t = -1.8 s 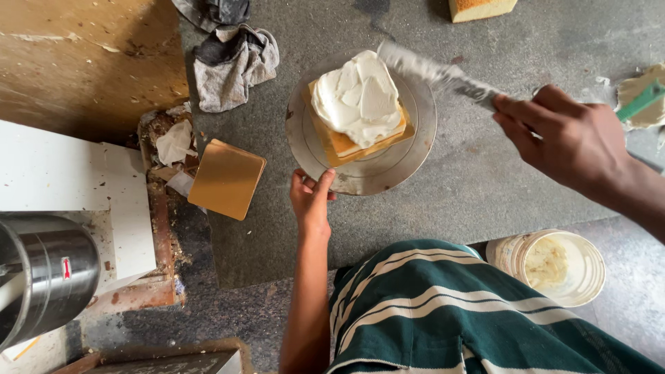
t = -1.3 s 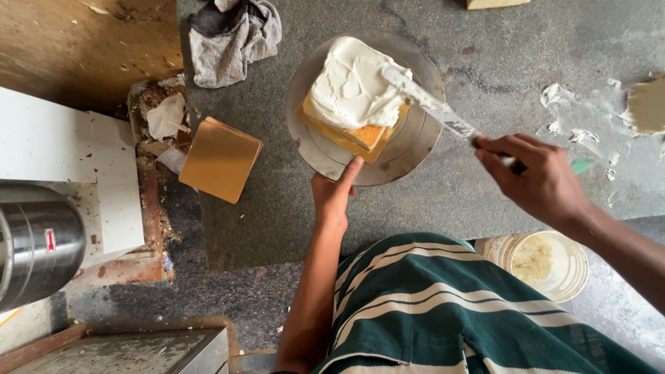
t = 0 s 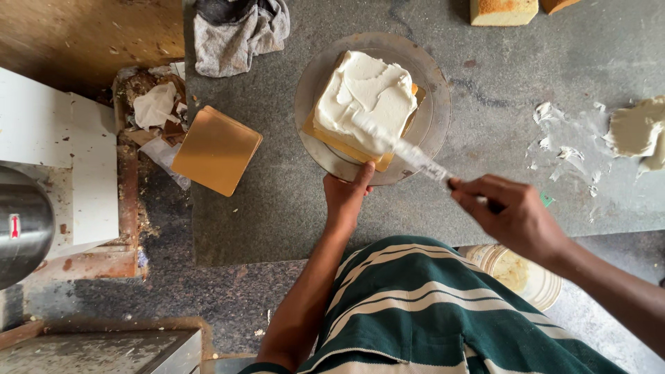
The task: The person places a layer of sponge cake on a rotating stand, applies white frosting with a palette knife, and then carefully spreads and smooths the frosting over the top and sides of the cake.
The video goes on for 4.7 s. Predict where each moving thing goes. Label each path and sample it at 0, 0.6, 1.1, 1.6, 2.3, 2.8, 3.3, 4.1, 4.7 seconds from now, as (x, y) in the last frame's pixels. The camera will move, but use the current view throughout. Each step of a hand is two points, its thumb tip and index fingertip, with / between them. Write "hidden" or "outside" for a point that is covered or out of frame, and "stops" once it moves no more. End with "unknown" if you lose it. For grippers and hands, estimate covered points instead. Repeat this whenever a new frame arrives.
palette knife with dark and green handle: (426, 166) (469, 131) (471, 130) (462, 122) (475, 93) (429, 155) (439, 113) (463, 99) (429, 127)
square frosted sponge cake on gold board: (364, 104) (377, 111) (380, 112) (390, 99) (381, 96) (374, 85) (365, 97) (372, 101) (375, 101)
left hand: (372, 163)/(366, 165) (401, 186)/(405, 191) (382, 168)/(378, 169) (361, 161)/(353, 155) (399, 200)/(397, 196) (340, 149)/(335, 146) (325, 146)/(326, 151) (361, 160)/(360, 161) (386, 164)/(382, 162)
right hand: (463, 194)/(456, 187) (503, 172)/(499, 163) (510, 173)/(505, 159) (492, 154)/(486, 146) (502, 136)/(503, 132) (459, 190)/(459, 178) (461, 148)/(457, 138) (488, 135)/(487, 123) (465, 159)/(457, 145)

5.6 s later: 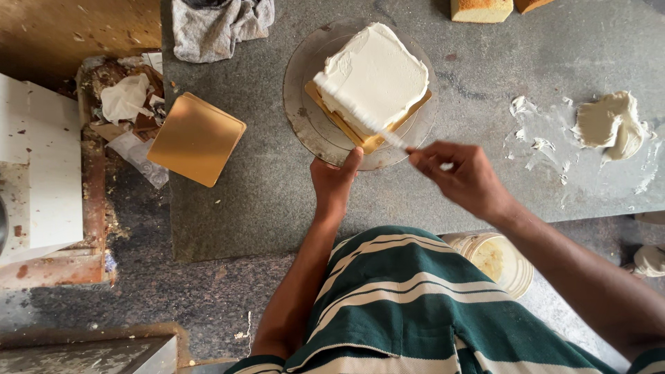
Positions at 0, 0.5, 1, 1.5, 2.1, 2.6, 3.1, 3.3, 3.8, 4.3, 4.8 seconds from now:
palette knife with dark and green handle: (391, 138) (633, 104) (529, 180) (579, 191) (544, 173) (505, 177) (532, 196) (578, 217) (519, 234) (524, 216) (538, 215)
square frosted sponge cake on gold board: (372, 81) (340, 89) (322, 86) (323, 88) (301, 85) (304, 77) (301, 79) (297, 72) (308, 85) (311, 100) (315, 94)
round metal cake turntable with green base: (361, 95) (331, 102) (324, 96) (328, 99) (304, 96) (305, 87) (306, 92) (303, 85) (313, 100) (317, 115) (321, 109)
left hand: (360, 150)/(353, 148) (332, 155)/(337, 158) (311, 153)/(326, 152) (318, 149)/(328, 142) (289, 149)/(295, 135) (287, 140)/(290, 129) (294, 144)/(312, 133) (299, 144)/(320, 144) (347, 137)/(352, 151) (357, 143)/(362, 155) (355, 149)/(361, 161)
right hand: (420, 161)/(412, 160) (611, 153)/(638, 128) (524, 213)/(530, 200) (566, 219)/(574, 207) (542, 198)/(548, 187) (520, 210)/(520, 194) (549, 231)/(548, 217) (589, 248)/(585, 245) (530, 256)/(528, 251) (528, 244)/(536, 230) (539, 246)/(540, 234)

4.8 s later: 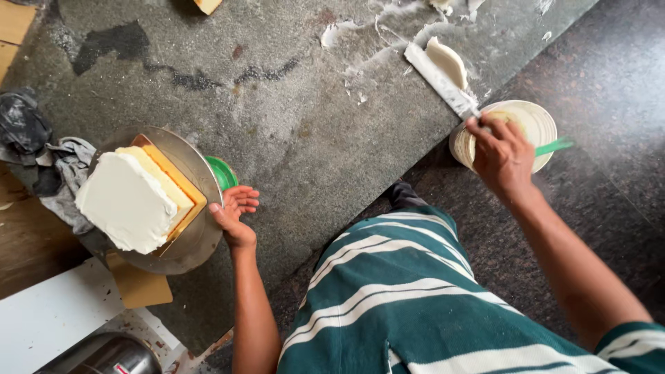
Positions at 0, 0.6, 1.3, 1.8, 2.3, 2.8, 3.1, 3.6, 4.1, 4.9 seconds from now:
palette knife with dark and green handle: (457, 101) (457, 89) (158, 141) (93, 246) (107, 227) (138, 223) (88, 229) (73, 185) outside (447, 42)
square frosted sponge cake on gold board: (136, 198) (150, 182) (144, 170) (144, 173) (151, 172) (162, 173) (160, 171) (168, 176) (159, 171) (155, 173)
round metal cake turntable with green base: (156, 201) (167, 190) (148, 179) (148, 182) (154, 179) (160, 180) (159, 179) (166, 183) (161, 178) (160, 174)
left hand: (211, 203)/(248, 188) (228, 193)/(261, 178) (164, 225)/(185, 229) (148, 211)/(162, 210) (152, 198)/(167, 202) (154, 198)/(169, 204) (152, 197)/(167, 205) (152, 208)/(168, 212) (159, 238)/(188, 218) (179, 237)/(203, 210)
right hand: (479, 132)/(470, 120) (459, 127)/(469, 105) (199, 138)/(176, 134) (74, 245)/(61, 245) (90, 228)/(73, 221) (114, 223)/(108, 214) (69, 221)/(52, 222) (124, 186)/(95, 190) (500, 35)/(492, 5) (472, 76)/(469, 58)

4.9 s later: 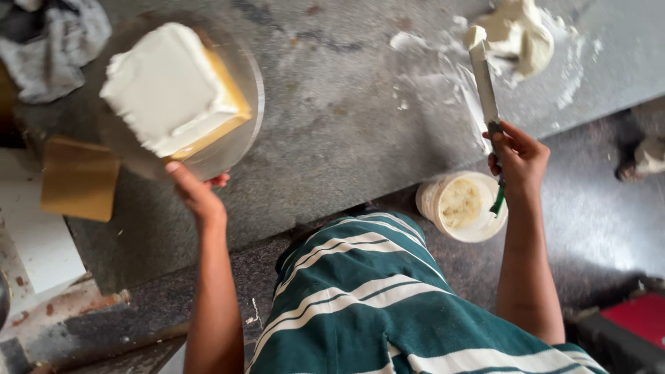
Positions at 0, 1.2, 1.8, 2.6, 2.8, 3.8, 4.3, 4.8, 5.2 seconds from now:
palette knife with dark and green handle: (487, 102) (254, 92) (478, 17) (479, 90) (386, 58) (180, 160) (155, 144) (160, 115) (148, 116)
square frosted sponge cake on gold board: (175, 91) (186, 84) (208, 87) (196, 95) (202, 95) (199, 104) (209, 105) (218, 104) (218, 107)
round metal cake turntable with green base: (179, 96) (190, 93) (220, 92) (214, 96) (209, 97) (200, 115) (209, 114) (217, 111) (215, 115)
left hand: (168, 167)/(197, 155) (147, 130)/(166, 145) (162, 141)/(159, 132) (154, 150)/(150, 148) (152, 148)/(163, 146) (161, 138)/(181, 142) (172, 131)/(189, 134) (178, 124)/(193, 133) (174, 127)/(189, 136)
right hand: (498, 134)/(498, 121) (307, 96)/(298, 96) (491, 58)/(494, 35) (497, 123)/(492, 112) (428, 93)/(422, 74) (216, 131)/(177, 138) (178, 125)/(141, 126) (191, 93)/(153, 88) (187, 96)/(146, 97)

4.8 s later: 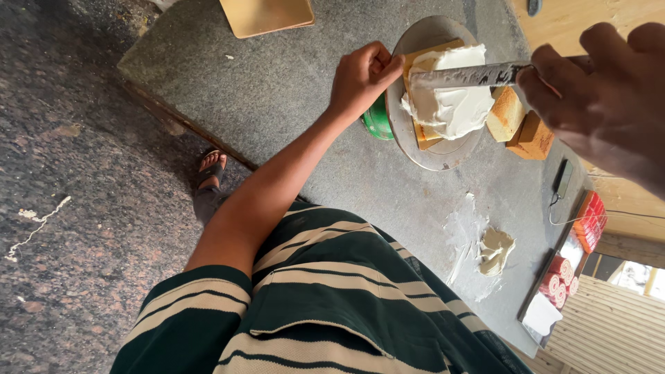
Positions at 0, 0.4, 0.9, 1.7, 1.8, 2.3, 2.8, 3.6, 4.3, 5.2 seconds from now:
palette knife with dark and green handle: (488, 75) (487, 66) (488, 122) (443, 258) (429, 263) (462, 196) (423, 220) (446, 214) (452, 239) (454, 245)
square frosted sponge cake on gold board: (447, 93) (446, 95) (444, 94) (427, 83) (430, 84) (422, 81) (414, 84) (403, 87) (364, 71) (359, 36)
round metal cake turntable with green base: (436, 93) (434, 94) (432, 96) (420, 79) (427, 78) (417, 81) (412, 85) (403, 86) (366, 76) (362, 43)
left hand: (402, 60)/(389, 73) (401, 58)/(386, 71) (397, 55)/(381, 68) (391, 130)/(376, 127) (387, 124)/(374, 127) (387, 123)/(371, 129) (377, 115)/(360, 117) (362, 97)/(345, 105) (322, 92)/(315, 89) (317, 68)/(315, 52)
right hand: (555, 110)/(541, 78) (551, 108)/(528, 73) (553, 152)/(532, 114) (426, 273)/(438, 262) (404, 283)/(422, 269) (463, 228)/(472, 210) (438, 261)/(440, 240) (444, 251)/(452, 234) (447, 275)/(455, 263) (448, 269)/(451, 259)

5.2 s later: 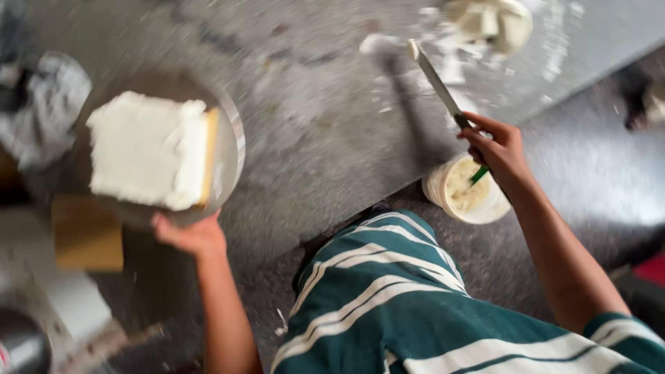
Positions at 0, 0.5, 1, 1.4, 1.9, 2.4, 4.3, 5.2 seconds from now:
palette knife with dark and green handle: (449, 102) (265, 119) (166, 140) (124, 149) (116, 170) (86, 180) hidden (412, 81)
square frosted sponge cake on gold board: (151, 151) (190, 114) (164, 111) (172, 110) (162, 118) (167, 121) (189, 115) (160, 119)
round metal cake turntable with green base: (160, 145) (188, 120) (167, 125) (171, 119) (164, 128) (168, 127) (202, 122) (179, 119)
left hand: (154, 220)/(163, 189) (187, 178)/(211, 171) (215, 164)/(237, 172) (208, 167)/(218, 164) (175, 177)/(189, 176) (172, 175)/(187, 178) (194, 186)/(200, 179) (174, 195)/(189, 190)
right hand: (468, 133)/(466, 115) (323, 101)/(301, 102) (181, 108)/(155, 108) (140, 115)/(108, 122) (99, 116)/(90, 127) (68, 127)/(51, 140) outside (444, 114)/(434, 100)

